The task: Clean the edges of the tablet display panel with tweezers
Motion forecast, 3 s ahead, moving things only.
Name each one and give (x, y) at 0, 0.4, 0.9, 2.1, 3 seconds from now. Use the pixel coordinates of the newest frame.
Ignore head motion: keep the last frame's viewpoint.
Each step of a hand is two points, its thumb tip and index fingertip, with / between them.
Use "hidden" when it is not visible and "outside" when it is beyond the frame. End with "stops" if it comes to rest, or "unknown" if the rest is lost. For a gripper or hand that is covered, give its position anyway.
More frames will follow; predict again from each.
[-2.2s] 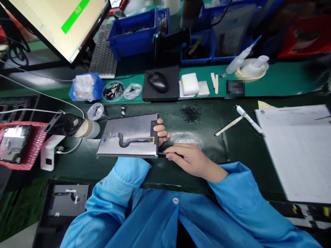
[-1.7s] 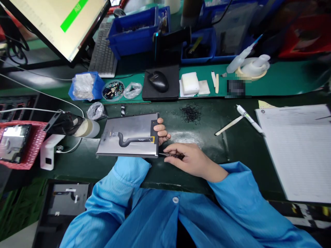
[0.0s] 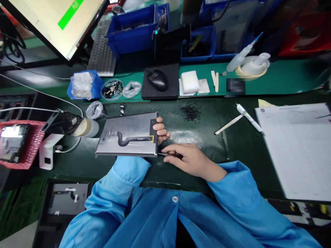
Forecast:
tablet display panel with flex cable: (128, 135) (128, 135) (128, 135) (122, 144) (124, 150)
metal tweezers: (170, 154) (167, 154) (169, 154) (171, 146) (175, 138)
left hand: (152, 122)/(158, 121) (151, 122)/(158, 121) (152, 122)/(158, 121) (136, 117)/(145, 115) (124, 115)/(143, 117)
right hand: (165, 157)/(159, 156) (165, 155)/(161, 156) (164, 156)/(160, 155) (170, 146)/(164, 147) (174, 138)/(170, 144)

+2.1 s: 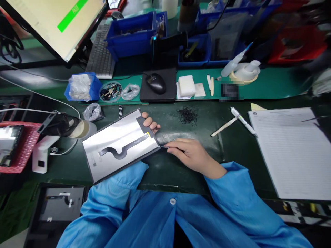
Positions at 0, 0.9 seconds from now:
metal tweezers: (169, 147) (173, 140)
left hand: (135, 119)/(143, 117) (123, 117)/(142, 119)
right hand: (168, 148)/(162, 149) (172, 140)/(168, 146)

